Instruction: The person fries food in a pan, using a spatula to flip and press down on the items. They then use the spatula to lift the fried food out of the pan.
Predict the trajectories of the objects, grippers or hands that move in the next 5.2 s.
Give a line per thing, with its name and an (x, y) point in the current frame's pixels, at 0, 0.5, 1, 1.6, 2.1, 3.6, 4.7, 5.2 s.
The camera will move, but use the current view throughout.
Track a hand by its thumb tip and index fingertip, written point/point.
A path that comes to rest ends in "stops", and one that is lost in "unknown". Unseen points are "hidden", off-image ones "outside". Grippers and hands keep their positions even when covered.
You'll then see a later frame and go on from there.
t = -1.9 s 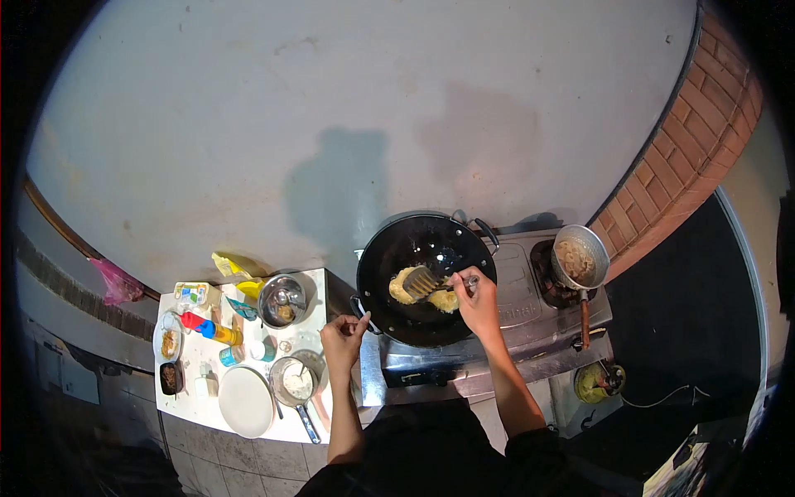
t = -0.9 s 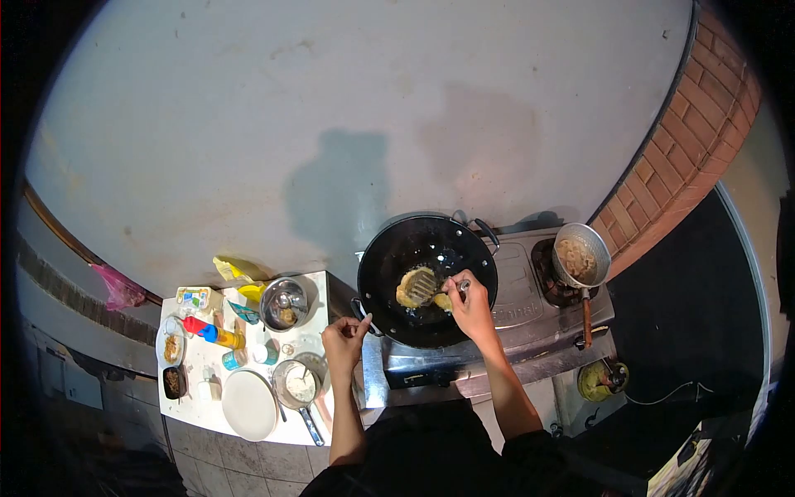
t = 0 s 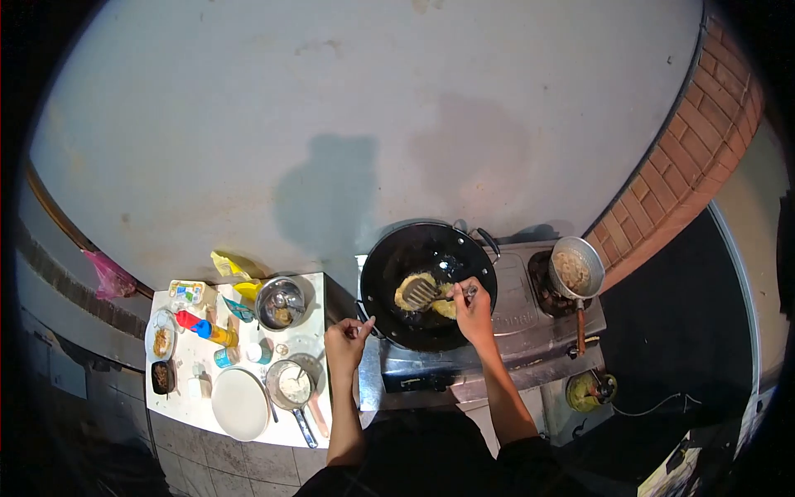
slotted metal spatula: (439, 296) (460, 287) (478, 266) (478, 286) (473, 293) (459, 284) (448, 298) (463, 294)
golden fried patty: (415, 291) (438, 284) stops
right hand: (456, 284)/(456, 292) (473, 281)/(474, 284) (483, 262)/(483, 258) (477, 258)/(478, 259) (484, 273)/(485, 275) (464, 275)/(467, 277) (459, 284)/(462, 284) (472, 288)/(476, 287)

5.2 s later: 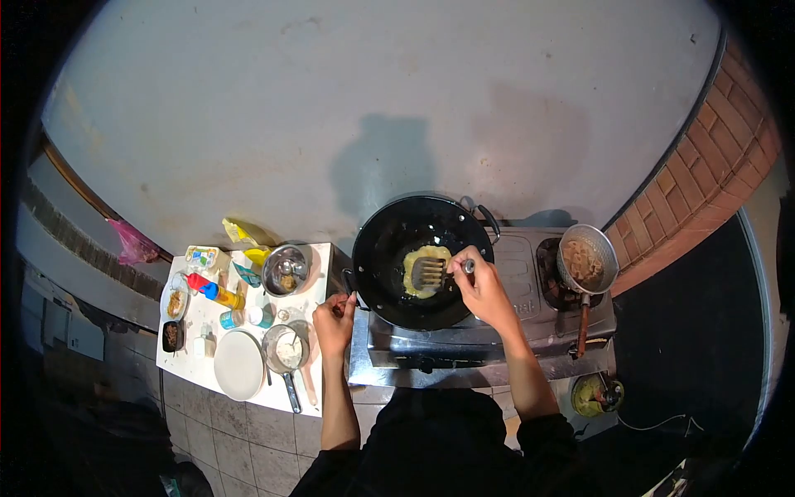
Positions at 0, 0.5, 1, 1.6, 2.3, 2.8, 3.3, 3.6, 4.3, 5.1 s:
slotted metal spatula: (443, 271) (463, 276) (454, 273) (454, 273) (446, 283) stops
right hand: (454, 265)/(459, 265) (476, 260)/(480, 265) (472, 264)/(472, 268) (473, 268)/(472, 268) (459, 274)/(465, 284) (456, 271)/(464, 278) stops

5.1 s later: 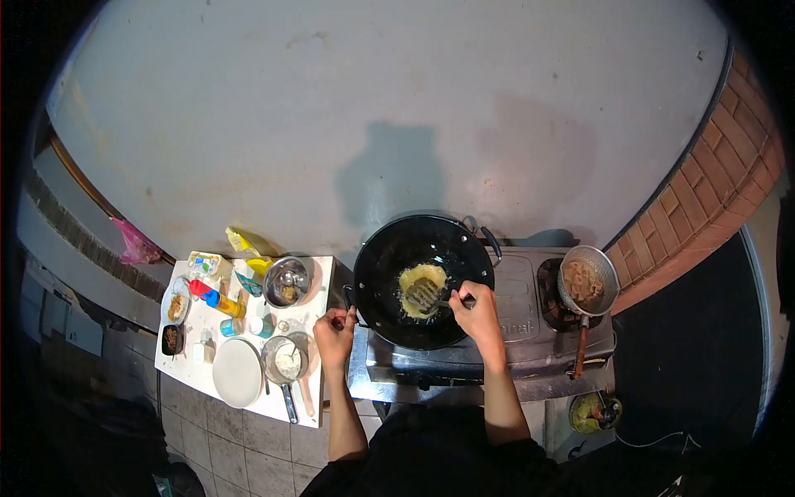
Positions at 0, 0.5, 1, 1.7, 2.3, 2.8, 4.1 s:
slotted metal spatula: (442, 301) (451, 287) (458, 305) (445, 284) (449, 311) (451, 314) (454, 299)
golden fried patty: (426, 275) (426, 275) (426, 275) (411, 275) (422, 280) (424, 282) (427, 294)
right hand: (453, 292)/(464, 300) (469, 287)/(465, 297) (466, 302)/(469, 309) (451, 292)/(455, 290) (453, 305)/(460, 313) (459, 292)/(467, 306) (456, 291)/(466, 297)

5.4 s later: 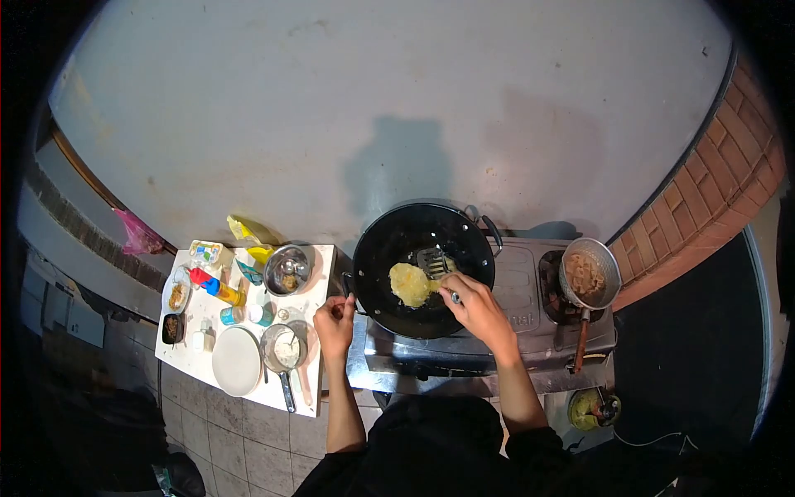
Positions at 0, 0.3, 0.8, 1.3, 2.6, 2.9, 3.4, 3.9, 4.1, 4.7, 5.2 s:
slotted metal spatula: (441, 277) (444, 275) (442, 285) (434, 292) (424, 272) (425, 275) (423, 282) (423, 286) (427, 283) (424, 287) (420, 288)
right hand: (444, 293)/(448, 286) (450, 286)/(454, 282) (460, 277)/(459, 283) (458, 277)/(453, 289) (434, 276)/(437, 278) (434, 276)/(437, 278) (430, 285)/(435, 286) (429, 291)/(434, 292) (432, 290)/(437, 290) (429, 293)/(434, 292) (426, 294)/(431, 295)

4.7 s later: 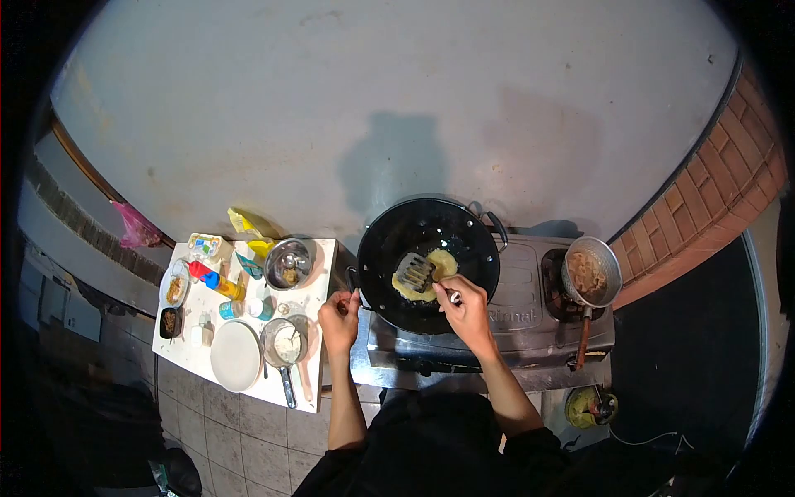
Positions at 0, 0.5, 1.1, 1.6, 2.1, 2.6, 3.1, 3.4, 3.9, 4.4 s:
right hand: (436, 289)/(441, 288) (433, 290)/(438, 290) (435, 293)/(439, 294) (440, 295)/(443, 296) (452, 290)/(452, 294) stops

